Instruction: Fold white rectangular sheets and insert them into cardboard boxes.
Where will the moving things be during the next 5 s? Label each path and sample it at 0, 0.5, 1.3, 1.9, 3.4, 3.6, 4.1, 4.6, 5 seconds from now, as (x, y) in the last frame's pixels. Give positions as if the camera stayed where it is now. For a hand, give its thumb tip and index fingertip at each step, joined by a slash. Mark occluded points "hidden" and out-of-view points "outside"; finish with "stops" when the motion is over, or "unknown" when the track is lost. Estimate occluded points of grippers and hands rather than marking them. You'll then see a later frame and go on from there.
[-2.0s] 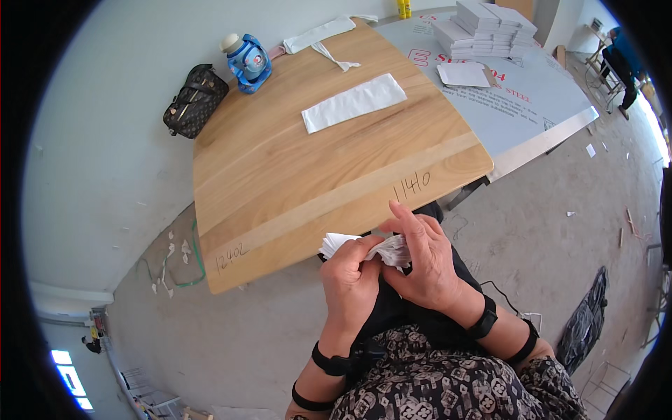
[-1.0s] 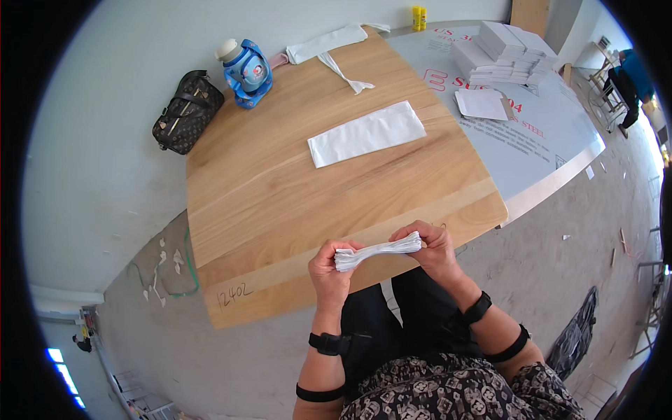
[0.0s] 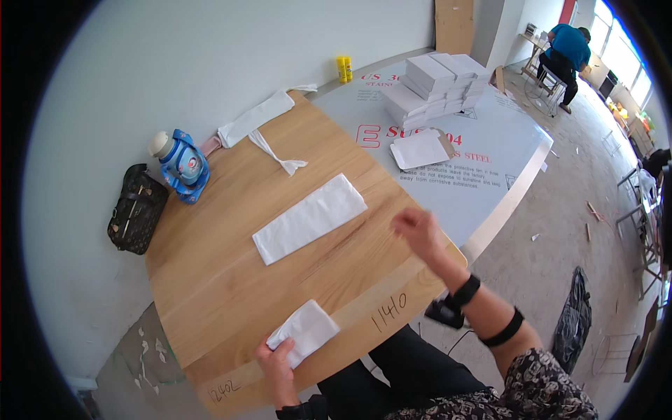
small folded white sheet bundle: (303, 333) (283, 340) (272, 335) (274, 349) stops
white cardboard box: (420, 149) (422, 148) (444, 149) (394, 382) (411, 410) (405, 406) (398, 401) outside outside
left hand: (292, 341)/(285, 331) (269, 347)/(268, 339) (259, 347)/(247, 340) (387, 385)/(353, 362) (406, 412)/(384, 377) (403, 411)/(381, 376) (375, 411)/(354, 402) outside/(369, 416) (367, 416)/(368, 417)
right hand: (394, 223)/(395, 226) (401, 172)/(417, 159) (482, 147)/(475, 154) (429, 355)/(421, 359) (431, 408)/(430, 393) (421, 407)/(419, 395) (437, 368)/(431, 364) (430, 387)/(425, 385) (429, 395)/(428, 392)

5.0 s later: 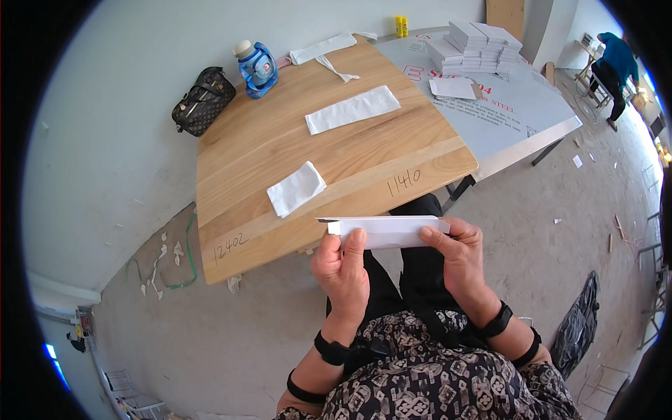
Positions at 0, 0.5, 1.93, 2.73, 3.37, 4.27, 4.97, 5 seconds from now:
white cardboard box: (385, 232) (393, 241) (401, 231) (399, 279) (404, 243) (395, 238) (406, 241) (406, 240)
left hand: (359, 230)/(360, 241) (390, 242)/(384, 239) (379, 233)/(375, 241) (392, 273)/(376, 276) (343, 235)/(334, 238) (363, 230)/(353, 256) (369, 233)/(368, 227) (369, 234)/(365, 225)
right hand: (424, 230)/(423, 230) (399, 264)/(401, 242) (422, 211)/(411, 218) (410, 268)/(414, 265) (434, 241)/(437, 246) (424, 247)/(404, 226) (421, 249)/(387, 200) (417, 254)/(387, 197)

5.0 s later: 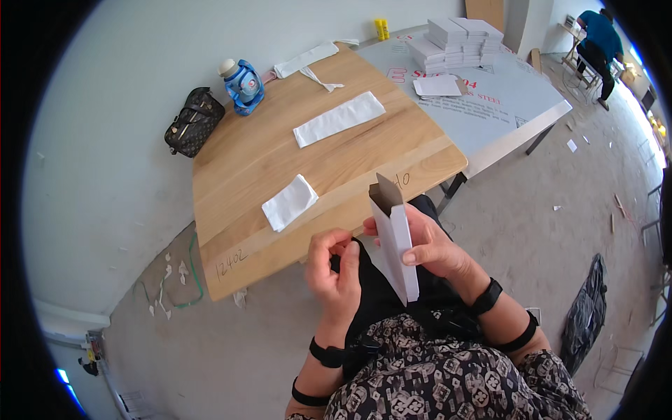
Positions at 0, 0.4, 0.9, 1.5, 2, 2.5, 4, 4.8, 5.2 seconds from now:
white cardboard box: (396, 246) (392, 242) (396, 249) (404, 272) (399, 280) (399, 285) (400, 237) (407, 234) (421, 261)
left hand: (359, 242)/(355, 234) (391, 248)/(379, 232) (342, 234)/(343, 229) (367, 249)/(373, 246) (368, 243)/(366, 243) (365, 241)/(371, 239) (372, 238)/(372, 230) (389, 235)/(389, 219) (400, 234)/(398, 219)
right hand: (407, 258)/(376, 204) (390, 277)/(382, 196) (402, 303)/(370, 215) (427, 311)/(370, 261) (404, 228)/(393, 227) (408, 230)/(398, 232) (392, 267)/(403, 194) (390, 262)/(412, 194) (410, 241)/(414, 196)

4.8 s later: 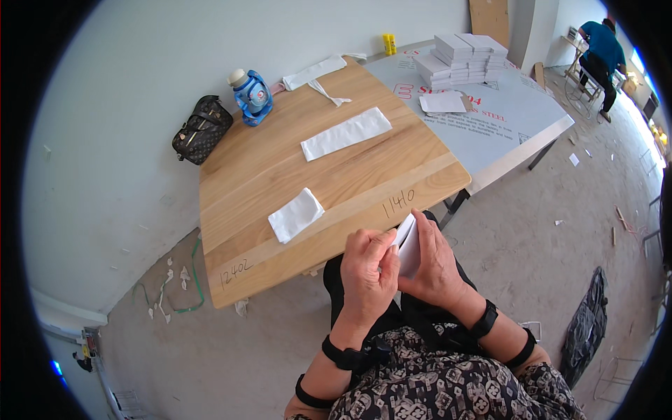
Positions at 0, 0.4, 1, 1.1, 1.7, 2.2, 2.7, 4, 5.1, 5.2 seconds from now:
white cardboard box: (410, 250) (422, 276) (407, 273) (400, 253) (405, 253) (407, 254) (411, 251) (416, 246) (437, 289) (440, 290)
left hand: (391, 250)/(392, 235) (402, 249)/(400, 235) (374, 238)/(370, 229) (366, 236)/(362, 229) (385, 243)/(385, 223) (380, 249)/(384, 218) (384, 253)/(381, 234) (379, 250)/(380, 236) (411, 255)/(417, 253) (416, 255)/(420, 254)
right hand: (392, 276)/(415, 211) (411, 256)/(417, 213) (403, 257)/(420, 206) (392, 277)/(425, 202) (410, 282)/(412, 212) (407, 285)/(411, 211) (404, 281)/(415, 209) (410, 272)/(421, 204) (434, 249)/(431, 245) (432, 250)/(431, 248)

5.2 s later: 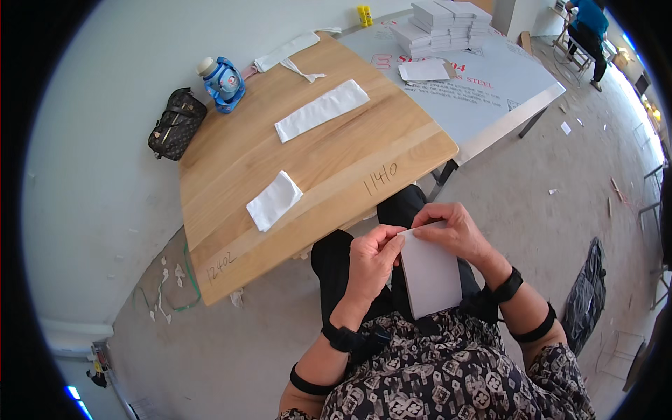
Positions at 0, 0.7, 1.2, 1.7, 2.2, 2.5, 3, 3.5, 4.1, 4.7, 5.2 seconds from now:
white cardboard box: (432, 272) (437, 276) (438, 276) (438, 278) (435, 277) (436, 274) (435, 276) (434, 279) (436, 280) (421, 221) (424, 214)
left hand: (403, 235)/(408, 233) (416, 248)/(414, 234) (414, 246)/(411, 237) (413, 248)/(414, 238) (407, 241)/(410, 242) (409, 240)/(413, 241) (412, 240)/(417, 236) (414, 248)/(416, 243) (417, 246)/(427, 241) (396, 224)/(389, 197) (405, 227)/(398, 207)
right hand: (420, 228)/(419, 226) (420, 233)/(421, 228) (422, 234)/(427, 229) (425, 239)/(426, 234) (430, 243)/(428, 238) (450, 243)/(444, 232) (452, 235)/(445, 230) (451, 246)/(446, 238) (455, 243)/(451, 242) (417, 272)/(448, 189) (420, 246)/(443, 175)

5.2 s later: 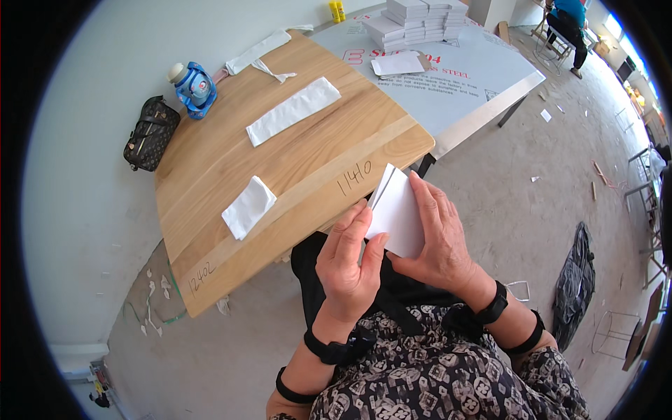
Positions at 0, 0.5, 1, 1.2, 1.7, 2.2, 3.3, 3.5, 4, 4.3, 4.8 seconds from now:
white cardboard box: (400, 215) (383, 258) (388, 230) (387, 229) (357, 208) (334, 178) (331, 195) (330, 194) (344, 168) (352, 166) (352, 166)
left hand: (380, 230)/(371, 210) (352, 231)/(359, 204) (373, 268)/(354, 217) (370, 254)/(360, 220) (304, 205)/(312, 201) (329, 208)/(316, 187) (313, 206)/(298, 179) (318, 204)/(298, 172) (268, 209)/(243, 197) (236, 226)/(221, 233) (251, 224)/(239, 233)
right hand: (399, 247)/(419, 173) (404, 280)/(386, 199) (390, 266)/(406, 174) (382, 263)/(402, 178) (409, 217)/(375, 183) (366, 206)/(360, 183) (348, 214)/(325, 160) (348, 214)/(326, 161) (361, 198)/(345, 143) (310, 193)/(311, 157) (272, 195)/(273, 187)

